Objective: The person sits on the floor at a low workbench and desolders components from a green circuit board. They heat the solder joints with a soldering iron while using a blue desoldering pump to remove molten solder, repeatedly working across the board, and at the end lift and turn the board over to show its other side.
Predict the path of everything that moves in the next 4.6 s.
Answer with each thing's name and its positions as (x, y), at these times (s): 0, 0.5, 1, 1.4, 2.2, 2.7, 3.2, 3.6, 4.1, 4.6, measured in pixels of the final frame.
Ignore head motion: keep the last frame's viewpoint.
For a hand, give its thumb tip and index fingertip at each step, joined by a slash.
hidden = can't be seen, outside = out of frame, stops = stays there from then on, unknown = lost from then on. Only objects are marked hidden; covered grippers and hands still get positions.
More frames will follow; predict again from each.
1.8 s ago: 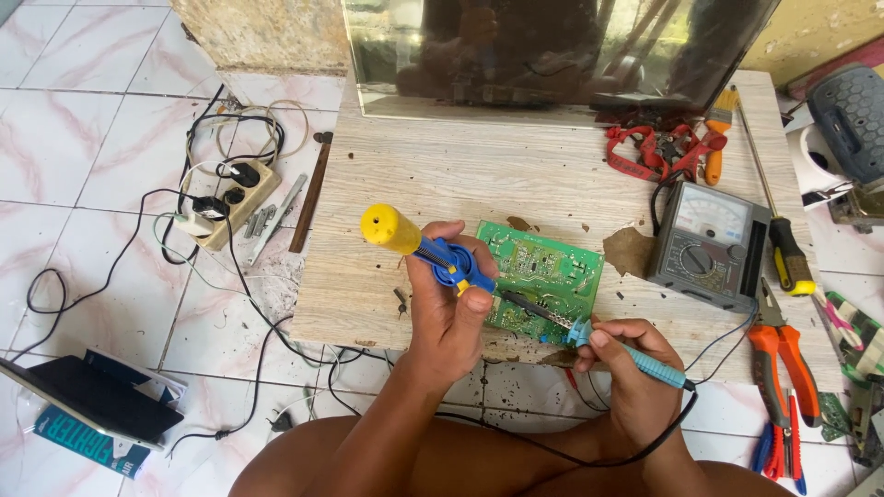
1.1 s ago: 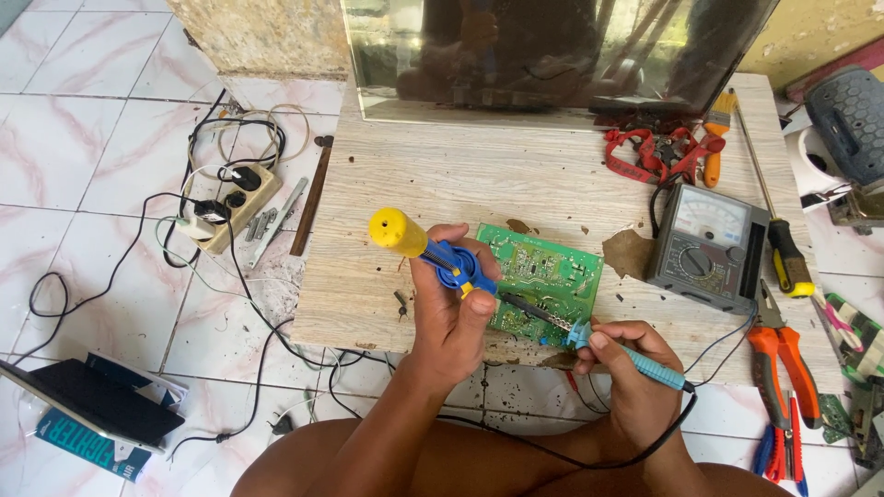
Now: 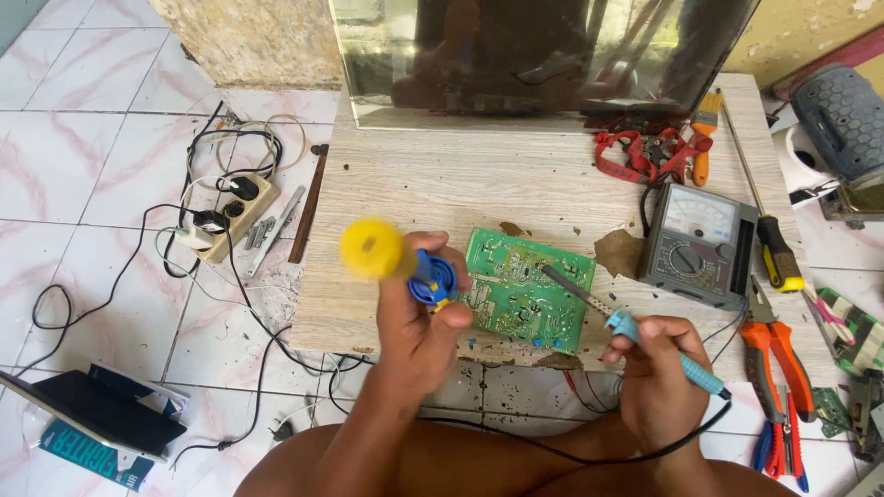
blue and yellow desoldering pump: (418, 272) (577, 433) (475, 344) (420, 274) (424, 270) (425, 270) (408, 249) (463, 267) (470, 269) (474, 272)
light blue soldering iron: (628, 327) (619, 365) (658, 335) (593, 346) (584, 342) (582, 341) (583, 343) stops
left hand: (474, 313)/(447, 243) (566, 447)/(551, 431) (478, 379)/(465, 348) (422, 317)/(404, 270) (433, 317)/(407, 264) (434, 318)/(410, 265) (432, 274)/(433, 225) (492, 305)/(474, 235) (502, 311)/(484, 236) (503, 313)/(487, 238)
right hand: (655, 331)/(649, 326) (654, 375)/(636, 363) (677, 349)/(678, 338) (616, 349)/(613, 340) (603, 342)/(603, 337) (602, 341)/(600, 335) (598, 341)/(596, 336) (598, 344)/(593, 340) stops

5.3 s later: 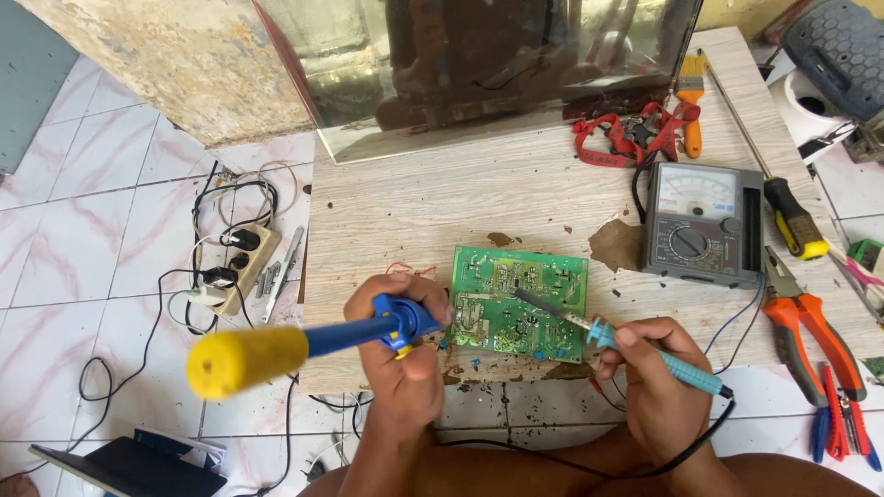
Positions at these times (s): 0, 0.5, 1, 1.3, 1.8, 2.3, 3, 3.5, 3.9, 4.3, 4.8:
blue and yellow desoldering pump: (380, 326) (563, 439) (359, 292) (297, 347) (252, 322) (311, 317) (340, 307) (355, 304) (364, 304) stops
light blue soldering iron: (608, 335) (608, 370) (685, 296) (649, 305) (597, 337) (577, 343) stops
left hand: (418, 357)/(409, 282) (557, 473)/(547, 429) (332, 329)/(376, 303) (237, 348)/(268, 332) (243, 342)/(274, 293) (333, 339)/(327, 281) (373, 329)/(355, 270) (392, 327)/(369, 269) (402, 326)/(375, 268) (407, 324)/(383, 269) (408, 325)/(383, 266)
right hand: (631, 336)/(628, 334) (652, 376)/(629, 364) (707, 317)/(710, 296) (678, 316)/(673, 300) (617, 338)/(613, 330) (596, 342)/(592, 335) stops

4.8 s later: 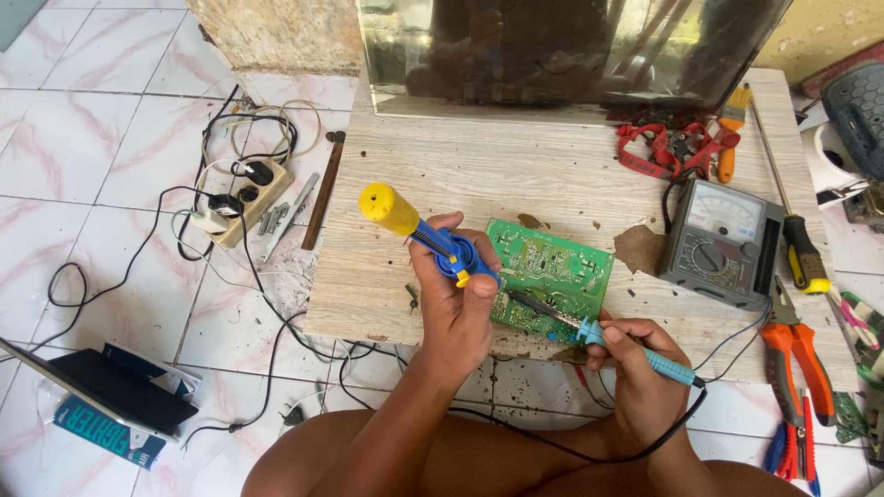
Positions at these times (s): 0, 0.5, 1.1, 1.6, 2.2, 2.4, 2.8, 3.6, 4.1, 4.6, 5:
blue and yellow desoldering pump: (445, 248) (450, 248) (453, 254) (455, 256) (457, 256) (460, 257) (483, 270) (587, 428) (435, 268) (434, 253) (394, 256)
light blue soldering iron: (594, 333) (595, 331) (593, 332) (594, 333) (593, 333) (594, 334) (609, 327) (612, 370) (675, 320) (630, 327) (627, 327)
left hand: (486, 273)/(458, 215) (494, 277)/(463, 216) (490, 282)/(467, 220) (491, 284)/(470, 221) (493, 282)/(472, 222) (496, 285)/(474, 222) (517, 305)/(502, 245) (584, 466)/(568, 425) (450, 309)/(433, 274) (451, 277)/(432, 251) (439, 263)/(425, 248)
right hand: (614, 334)/(610, 328) (613, 332)/(609, 327) (610, 332)/(606, 328) (611, 333)/(606, 329) (610, 332)/(606, 330) (610, 332)/(606, 330) (628, 329)/(626, 326) (654, 371)/(629, 361) (705, 327)/(695, 321) (661, 327)/(646, 324) (653, 327)/(642, 325)

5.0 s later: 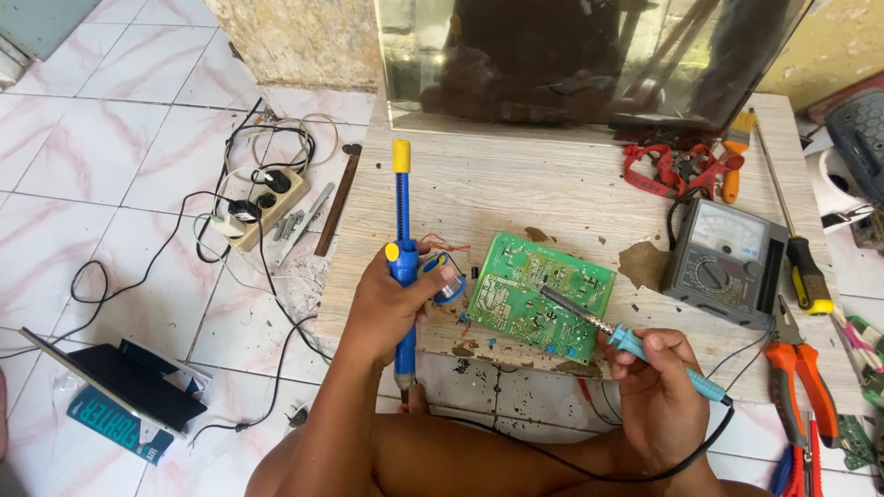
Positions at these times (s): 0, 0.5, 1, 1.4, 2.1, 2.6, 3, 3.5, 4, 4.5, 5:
blue and yellow desoldering pump: (403, 262) (395, 258) (394, 259) (405, 263) (424, 258) (425, 258) (426, 257) (432, 259) (423, 252) (394, 239) (417, 250)
light blue soldering iron: (628, 341) (621, 340) (620, 339) (618, 341) (601, 343) (597, 341) stops
blue solder wire spool with yellow label: (445, 280) (442, 267) (435, 256) (441, 270) (443, 270) (444, 272) (445, 271) (450, 273) (442, 265) (410, 249) hidden
left hand: (446, 270)/(433, 255) (431, 246)/(433, 240) (432, 252)/(430, 240) (458, 275)/(431, 258) (460, 290)/(423, 255) (461, 292)/(423, 253) (461, 292)/(424, 251) (464, 293)/(427, 250) (461, 284)/(422, 250) (416, 265)/(387, 236) (426, 281)/(403, 251)
right hand: (655, 341)/(643, 339) (649, 339)/(636, 336) (648, 339)/(635, 335) (645, 341)/(634, 337) (621, 343)/(618, 338) (616, 342)/(609, 336) stops

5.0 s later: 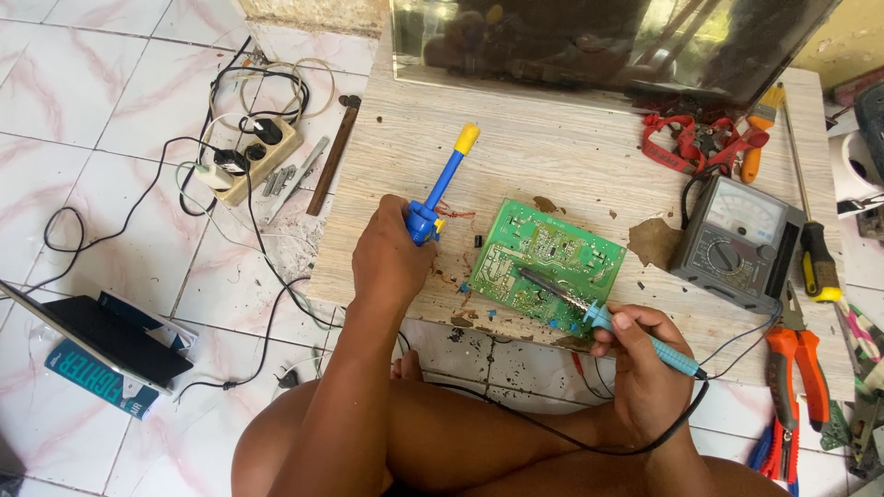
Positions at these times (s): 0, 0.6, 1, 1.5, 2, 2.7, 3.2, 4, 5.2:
blue and yellow desoldering pump: (423, 217) (410, 200) (435, 204) (466, 238) (489, 247) (493, 248) (497, 249) (518, 266) (473, 258)
light blue soldering iron: (602, 318) (603, 318) (604, 318) (607, 320) (605, 321) (606, 322) (605, 323) (675, 318) (661, 313)
left hand: (431, 249)/(408, 217) (449, 205)/(422, 193) (450, 228)/(455, 181) (499, 278)/(486, 204) (521, 292)/(505, 212) (527, 294)/(509, 213) (532, 294)/(516, 214) (550, 324)/(541, 269) (466, 300)/(465, 261)
right hand: (624, 322)/(619, 312) (624, 325)/(616, 311) (624, 325)/(616, 311) (626, 326)/(617, 314) (622, 327)/(612, 314) (624, 329)/(612, 316) (624, 328)/(614, 317) (714, 331)/(697, 317) (705, 321)/(682, 309)

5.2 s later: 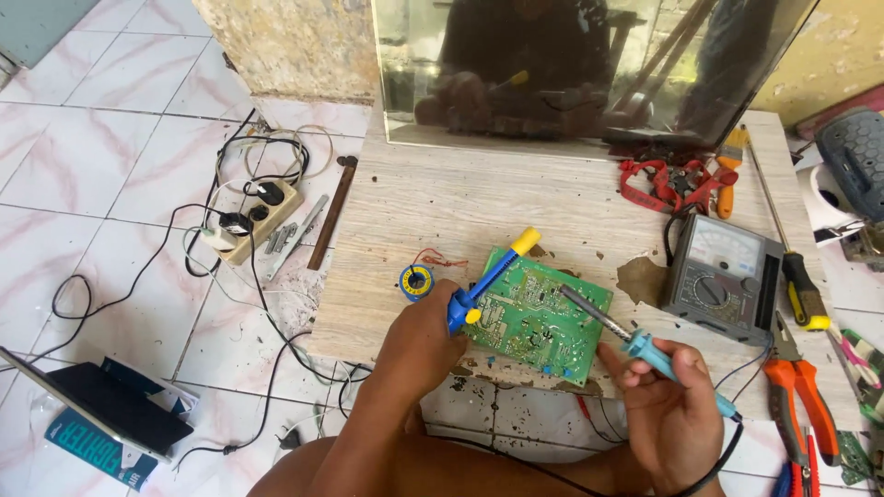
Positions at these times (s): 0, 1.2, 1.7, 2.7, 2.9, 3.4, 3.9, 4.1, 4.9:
blue and yellow desoldering pump: (466, 302) (464, 286) (413, 265) (437, 277) (444, 281) (441, 280) (444, 281) stops
light blue soldering iron: (645, 348) (602, 351) (603, 353) (599, 360) (596, 360) stops
blue solder wire spool with yellow label: (416, 282) (416, 282) (424, 283) (457, 290) (462, 293) stops
left hand: (461, 343)/(458, 305) (460, 320)/(453, 285) (415, 294)/(406, 270) (453, 306)/(428, 265) (453, 312)/(433, 269) stops
right hand: (686, 354)/(664, 344) (625, 357)/(620, 351) (627, 355)/(619, 349) (623, 361)/(618, 353) (620, 361)/(613, 353) stops

